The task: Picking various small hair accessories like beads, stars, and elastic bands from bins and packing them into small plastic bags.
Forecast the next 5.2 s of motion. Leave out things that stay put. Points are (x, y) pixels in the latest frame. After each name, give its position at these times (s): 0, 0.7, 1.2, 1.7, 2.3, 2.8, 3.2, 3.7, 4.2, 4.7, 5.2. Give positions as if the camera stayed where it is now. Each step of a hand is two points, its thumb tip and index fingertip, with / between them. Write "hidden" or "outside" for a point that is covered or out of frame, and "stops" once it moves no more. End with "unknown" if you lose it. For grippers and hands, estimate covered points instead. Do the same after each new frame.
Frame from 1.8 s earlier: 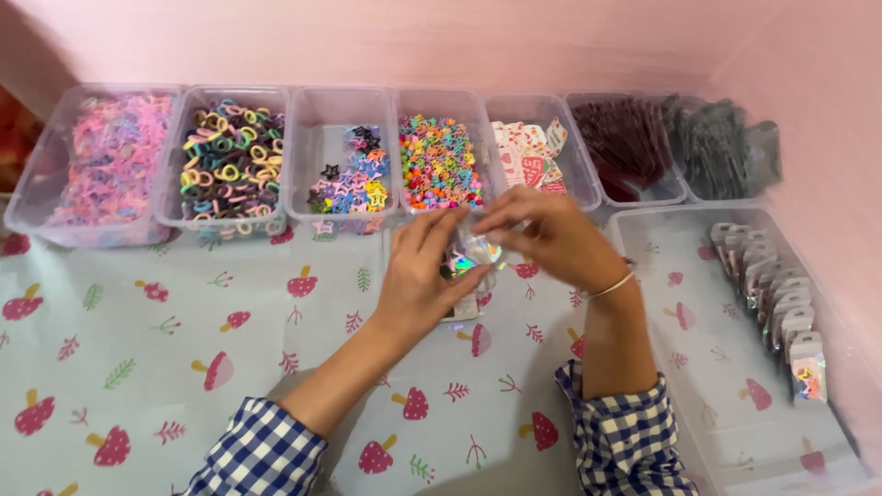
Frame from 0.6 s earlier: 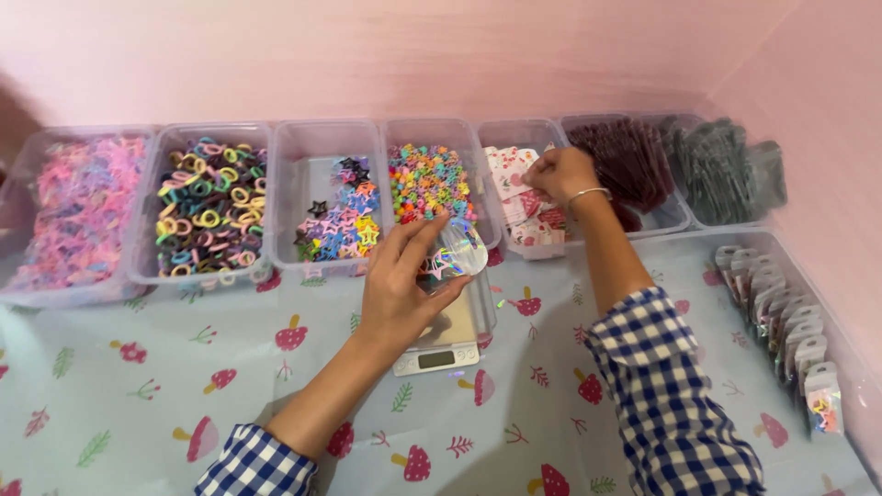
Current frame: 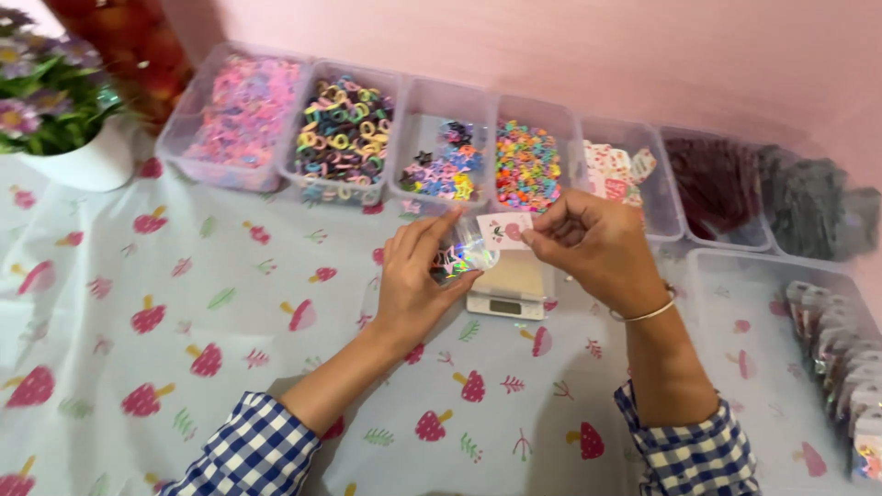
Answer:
holographic pouch with orange and white star clips: (466, 254) (434, 283) (434, 286) (441, 267) (438, 270) stops
small pink printed card: (506, 230) (463, 271) (458, 275) (470, 262) (468, 264) (459, 272) (462, 275) (458, 277) (451, 274) stops
left hand: (479, 271)/(455, 214) (448, 297)/(424, 243) (451, 303)/(418, 245) (435, 283)/(426, 248) (438, 286)/(433, 258) (439, 284)/(435, 268) (436, 283)/(434, 273) (437, 284)/(433, 273) (436, 285)/(428, 273) (439, 291)/(427, 257) (441, 295)/(427, 249)
right hand: (525, 241)/(533, 226) (474, 276)/(486, 273) (469, 277)/(482, 272) (484, 265)/(499, 263) (484, 265)/(498, 266) (477, 276)/(490, 274) (477, 279)/(492, 276) (475, 278)/(493, 277) (470, 278)/(479, 275) (477, 279)/(478, 267) (475, 286)/(476, 274)

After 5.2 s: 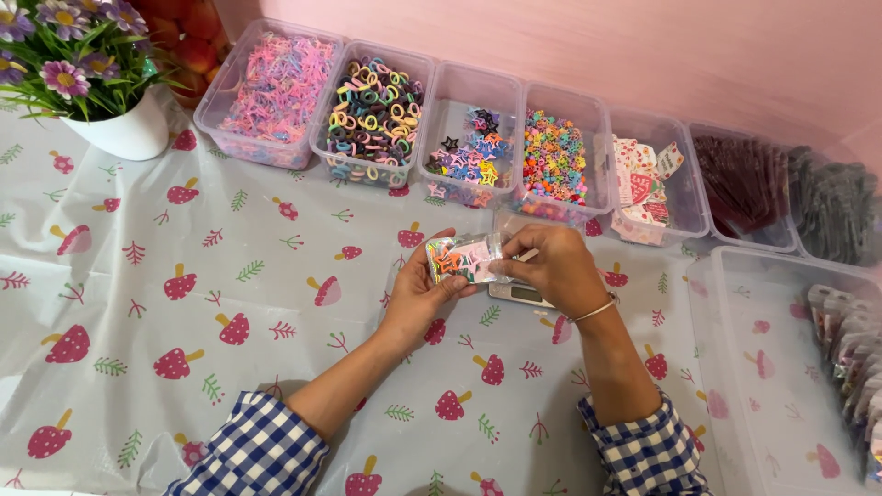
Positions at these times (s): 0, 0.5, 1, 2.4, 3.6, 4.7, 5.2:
holographic pouch with orange and white star clips: (462, 258) (460, 253) (480, 267) (488, 267) outside (871, 490) (881, 446)
small pink printed card: (473, 258) (469, 253) (478, 267) (488, 270) outside hidden hidden
left hand: (466, 278)/(453, 233) (466, 273)/(446, 225) (468, 270)/(458, 254) (480, 294)/(472, 269) (553, 359)/(568, 331) (680, 368)/(682, 361) (680, 368)/(682, 360)
right hand: (500, 271)/(501, 259) (493, 259)/(495, 247) (492, 259)/(496, 245) (498, 254)/(498, 242) outside outside (844, 457)/outside

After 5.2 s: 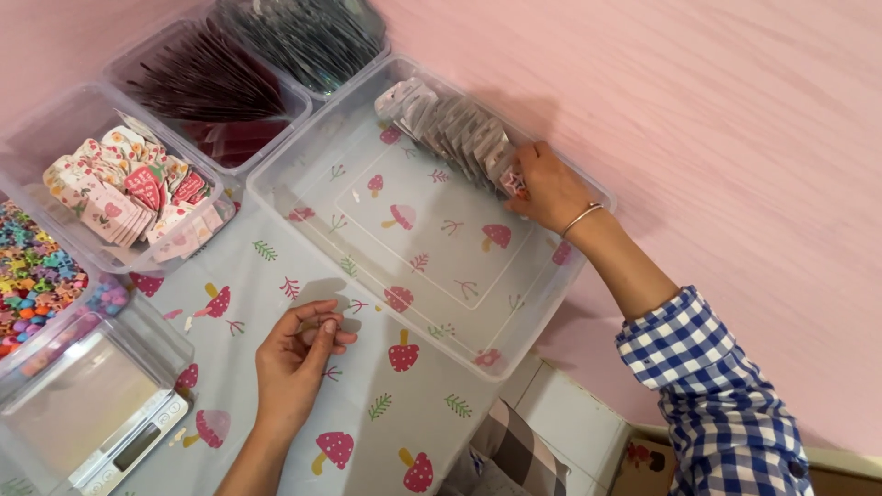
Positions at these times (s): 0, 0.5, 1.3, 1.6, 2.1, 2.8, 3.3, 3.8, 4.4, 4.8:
holographic pouch with orange and white star clips: (514, 178) (505, 171) (529, 203) (533, 206) (534, 204) hidden hidden hidden hidden (507, 253)
second holographic zip pouch: hidden hidden hidden hidden hidden hidden hidden hidden (210, 70) (67, 303)
left hand: (331, 323)/(334, 306) (332, 323)/(335, 307) (331, 322)/(335, 305) (330, 322)/(334, 305) (327, 323)/(334, 303) (304, 269)/(300, 248) (302, 270)/(304, 256) (301, 270)/(305, 256) (235, 247)/(232, 236) (6, 335)/outside
right hand: (509, 208)/(517, 171) (494, 205)/(523, 179) (536, 178)/(543, 184) (531, 191)/(549, 192) (538, 202)/(550, 196) (352, 88)/(350, 76) (296, 81)/(304, 78) (321, 61)/(319, 59) (274, 91)/(279, 81) (124, 270)/(116, 234)

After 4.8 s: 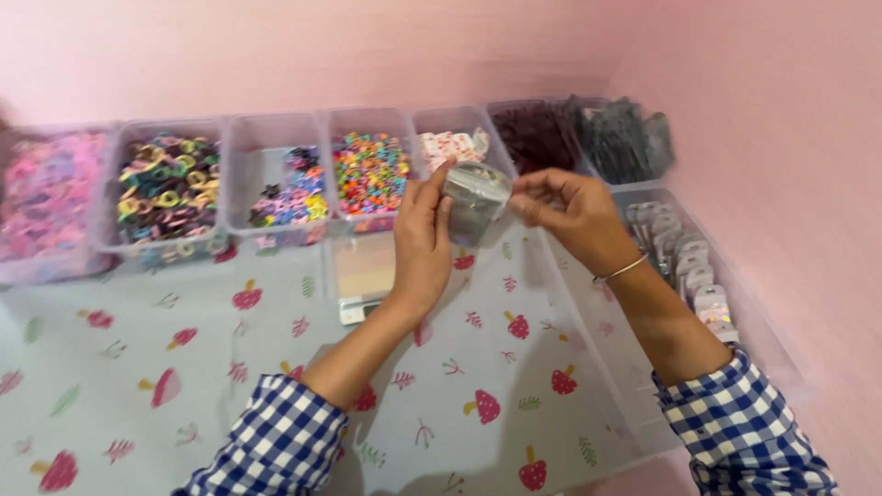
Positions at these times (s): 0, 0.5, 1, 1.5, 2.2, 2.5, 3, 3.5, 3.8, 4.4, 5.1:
second holographic zip pouch: (475, 203) (367, 281) (312, 332) (251, 277) (238, 268) (229, 266) stops
left hand: (445, 200)/(448, 162) (391, 314)/(343, 243) (321, 348)/(297, 308) (270, 291)/(233, 247) (257, 279)/(226, 245) (250, 275)/(212, 240) stops
right hand: (512, 204)/(514, 186) (382, 266)/(379, 245) (314, 327)/(315, 314) (334, 197)/(318, 174) (305, 182)/(297, 154) (289, 194)/(276, 173) (295, 200)/(281, 173) (288, 200)/(283, 191) (290, 198)/(287, 193) (283, 197)/(280, 197) (297, 195)/(289, 183)

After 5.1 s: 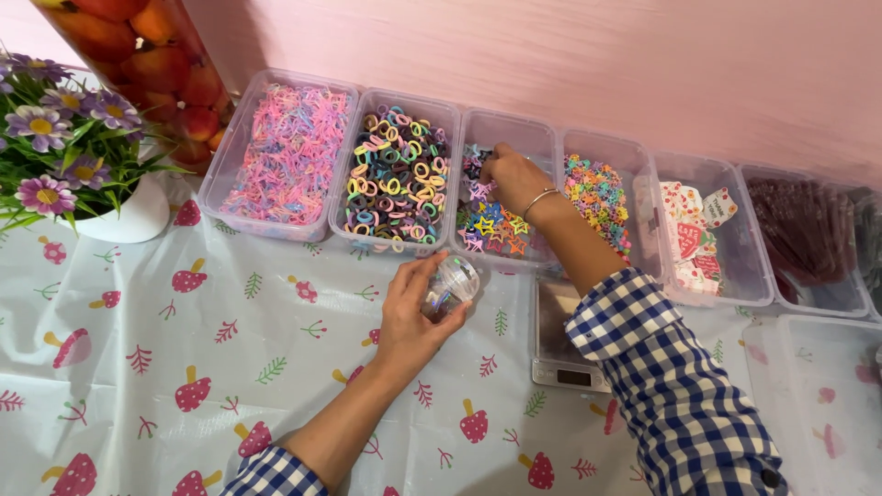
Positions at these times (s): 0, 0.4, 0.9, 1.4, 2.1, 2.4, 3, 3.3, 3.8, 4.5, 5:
pink star clip: hidden (500, 191) (464, 292) hidden hidden hidden hidden hidden hidden hidden hidden
blue star clip: hidden hidden hidden hidden hidden (473, 217) (463, 278) (436, 286) stops
yellow star clip: hidden hidden hidden hidden hidden hidden hidden (470, 237) (471, 234) (461, 288) (428, 304)
right hand: (489, 199)/(487, 186) (501, 194)/(502, 190) (471, 283)/(475, 273) (498, 213)/(488, 203) (485, 223)/(480, 211) (480, 221)/(478, 211) (469, 266)/(465, 270) (488, 232)/(485, 230) (475, 240)/(474, 233) (464, 271)/(468, 281) (487, 225)/(483, 216)

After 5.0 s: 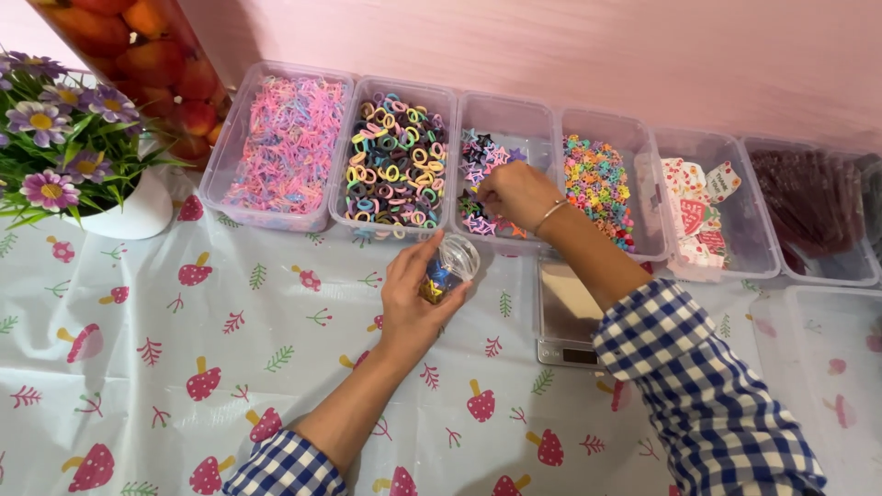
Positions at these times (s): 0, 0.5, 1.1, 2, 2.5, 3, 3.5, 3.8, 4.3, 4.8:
second holographic zip pouch: (449, 267) (447, 266) (447, 266) (460, 272) (491, 284) (472, 331) (435, 324) (431, 321) (426, 318) (435, 325)
blue star clip: (440, 274) (438, 274) (436, 273) (450, 280) (482, 295) (469, 337) (423, 331) (419, 327) (415, 324) (423, 331)
yellow star clip: (433, 289) (431, 288) (430, 288) (445, 295) (477, 310) (458, 353) (411, 349) (409, 346) (404, 343) (411, 351)
dark star clip: hidden hidden hidden (523, 216) (535, 279) (494, 332) hidden hidden hidden hidden
left hand: (468, 284)/(438, 234) (467, 285)/(438, 234) (467, 285)/(436, 233) (476, 289)/(452, 240) (512, 302)/(492, 249) (500, 353)/(486, 293) (449, 340)/(429, 292) (448, 339)/(426, 288) (443, 335)/(418, 282) (454, 344)/(428, 287)
right hand: (489, 212)/(485, 203) (479, 214)/(472, 195) (468, 200)/(463, 185) (528, 209)/(525, 213) (552, 271)/(552, 285) (509, 327)/(502, 322) (486, 298)/(485, 296) (485, 291)/(483, 284) (478, 298)/(474, 287) (509, 237)/(505, 230)

